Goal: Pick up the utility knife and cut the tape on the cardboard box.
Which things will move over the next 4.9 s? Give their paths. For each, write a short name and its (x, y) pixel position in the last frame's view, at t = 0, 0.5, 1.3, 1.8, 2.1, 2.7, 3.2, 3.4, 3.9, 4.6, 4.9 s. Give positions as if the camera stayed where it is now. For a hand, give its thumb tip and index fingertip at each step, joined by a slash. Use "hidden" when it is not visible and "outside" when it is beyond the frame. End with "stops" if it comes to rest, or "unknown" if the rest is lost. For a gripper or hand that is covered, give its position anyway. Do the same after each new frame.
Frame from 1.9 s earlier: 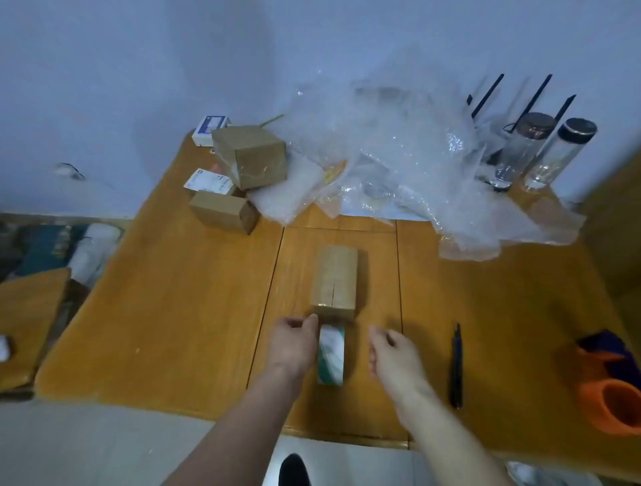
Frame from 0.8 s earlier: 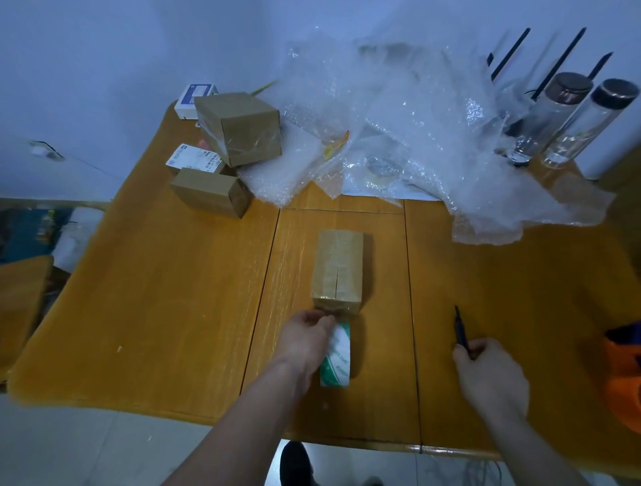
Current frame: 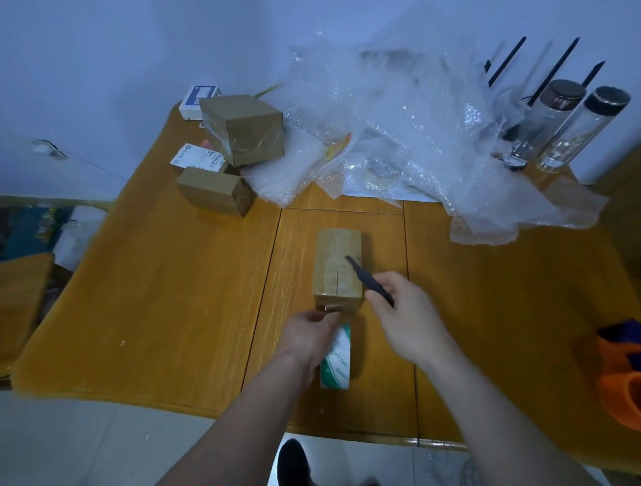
black utility knife: (377, 288) (354, 297) (361, 304) (350, 304) (350, 304) (352, 304) (352, 308) (351, 310) hidden hidden hidden
right hand: (370, 289)/(366, 277) (359, 295)/(343, 287) (364, 301)/(345, 283) (375, 303)/(349, 294) (369, 305)/(347, 294) (371, 300)/(352, 290) (369, 302)/(354, 295) (369, 300)/(355, 295) (366, 303)/(359, 305) (377, 300)/(368, 308) (377, 297)/(370, 305)

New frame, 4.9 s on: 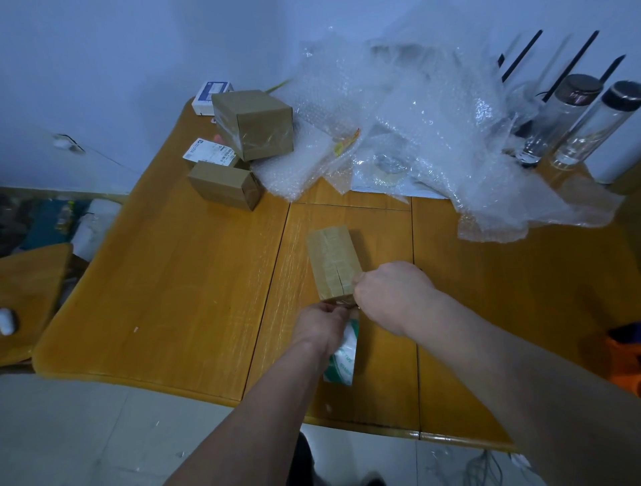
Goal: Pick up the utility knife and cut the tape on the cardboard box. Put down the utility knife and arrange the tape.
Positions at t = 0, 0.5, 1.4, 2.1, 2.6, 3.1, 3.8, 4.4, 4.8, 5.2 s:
black utility knife: hidden (376, 291) (495, 340) (487, 340) stops
clear tape roll with green and white core: (343, 354) (338, 358) (349, 379) (350, 374) (343, 373) (337, 359) (337, 359) (337, 363) (341, 360) (336, 357)
left hand: (346, 309)/(348, 313) (344, 314)/(345, 317) (340, 331)/(349, 336) (340, 326)/(350, 331) (332, 324)/(342, 328) (330, 313)/(338, 316) (331, 315)/(339, 319) (331, 317)/(340, 324) (335, 314)/(343, 320) (329, 311)/(336, 316)
right hand: (381, 290)/(375, 298) (403, 287)/(384, 291) (489, 350)/(502, 350) (351, 277)/(336, 253) (343, 284)/(342, 257) (338, 282)/(343, 256) (325, 299)/(347, 277) (329, 308)/(343, 270) (333, 306)/(345, 271) (336, 308)/(345, 274)

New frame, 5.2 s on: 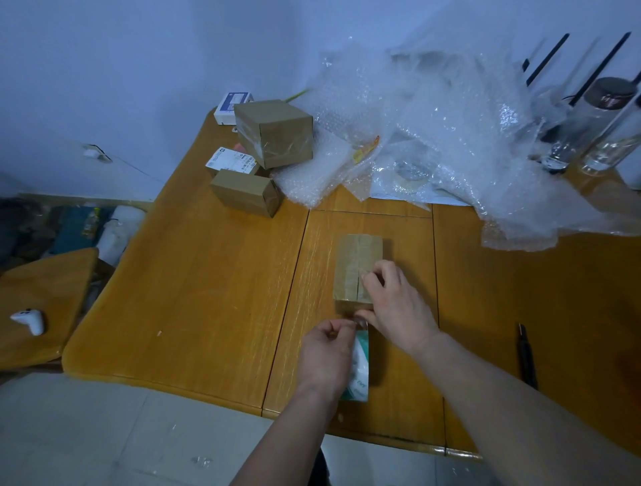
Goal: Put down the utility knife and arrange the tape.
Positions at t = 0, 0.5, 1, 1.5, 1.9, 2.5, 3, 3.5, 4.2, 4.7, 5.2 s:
clear tape roll with green and white core: (359, 367) (379, 327) hidden hidden hidden hidden hidden hidden hidden hidden hidden
small taped cardboard box: (358, 274) (366, 252) stops
left hand: (351, 319)/(359, 325) (368, 273)/(380, 282) unknown
right hand: (357, 317)/(366, 282) (396, 251)/(383, 242) unknown

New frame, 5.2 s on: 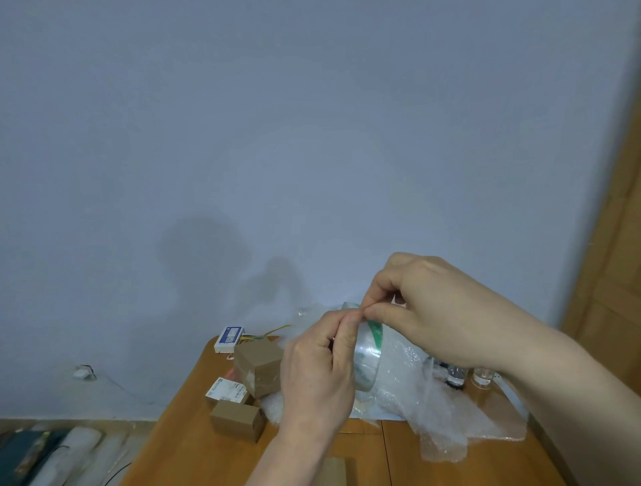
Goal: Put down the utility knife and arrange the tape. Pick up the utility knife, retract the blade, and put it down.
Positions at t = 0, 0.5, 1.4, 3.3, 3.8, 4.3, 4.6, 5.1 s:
black utility knife: hidden hidden hidden outside outside outside outside (457, 479)
clear tape roll with green and white core: (365, 350) (375, 358) (383, 353) outside outside stops
left hand: (355, 313)/(365, 302) (373, 318)/(370, 303) (367, 331)/(366, 299) outside outside outside outside (441, 476)/(448, 482)
right hand: (362, 303)/(364, 314) (374, 300)/(372, 303) (382, 307)/(383, 316) outside outside outside outside outside

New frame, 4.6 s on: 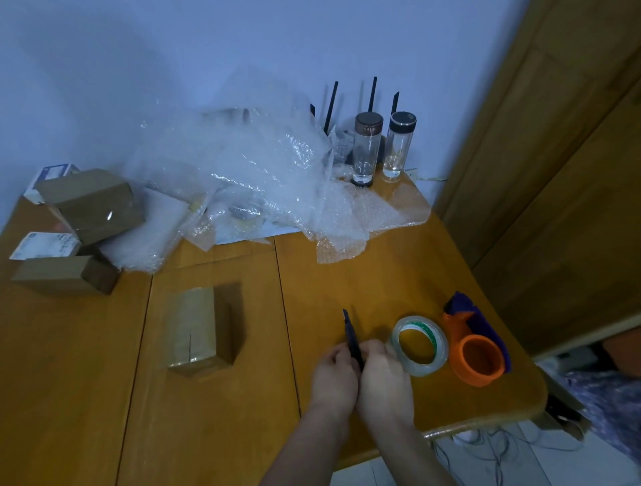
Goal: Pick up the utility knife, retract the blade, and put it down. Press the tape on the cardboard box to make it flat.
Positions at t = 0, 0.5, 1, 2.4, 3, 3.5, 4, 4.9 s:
black utility knife: (355, 349) (276, 281) (208, 180) (323, 323) (349, 356) (345, 352) stops
left hand: (345, 348)/(361, 348) (291, 276)/(303, 281) (262, 223)/(273, 224) (310, 324)/(322, 316) (334, 360)/(342, 350) (203, 349)/(217, 343) (173, 345)/(182, 310) (177, 348)/(181, 312)
right hand: (355, 354)/(359, 344) (290, 305)/(290, 293) (257, 236)/(235, 245) (323, 335)/(328, 341) (348, 364)/(357, 362) (279, 350)/(295, 337) (176, 351)/(186, 316) (198, 373)/(195, 325)

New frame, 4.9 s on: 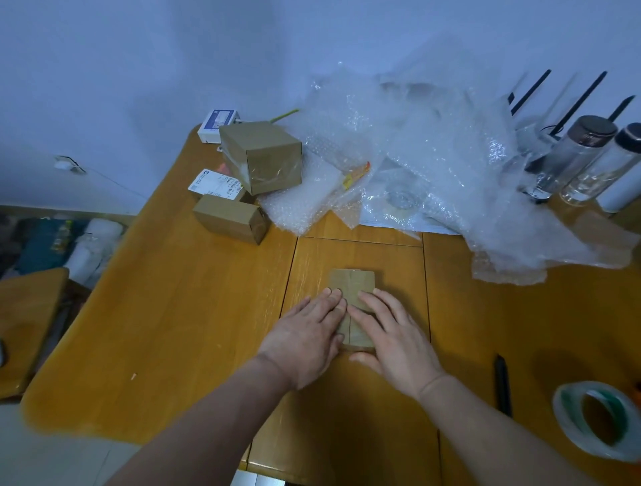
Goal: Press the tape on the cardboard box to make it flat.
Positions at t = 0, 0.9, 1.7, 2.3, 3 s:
left hand: (344, 331)/(345, 294) (328, 340)/(346, 292) (328, 339)/(346, 292) (348, 338)/(347, 291) (351, 333)/(356, 284)
right hand: (350, 359)/(352, 309) (343, 362)/(355, 316) (337, 354)/(355, 317) (351, 353)/(354, 309) (364, 344)/(354, 296)

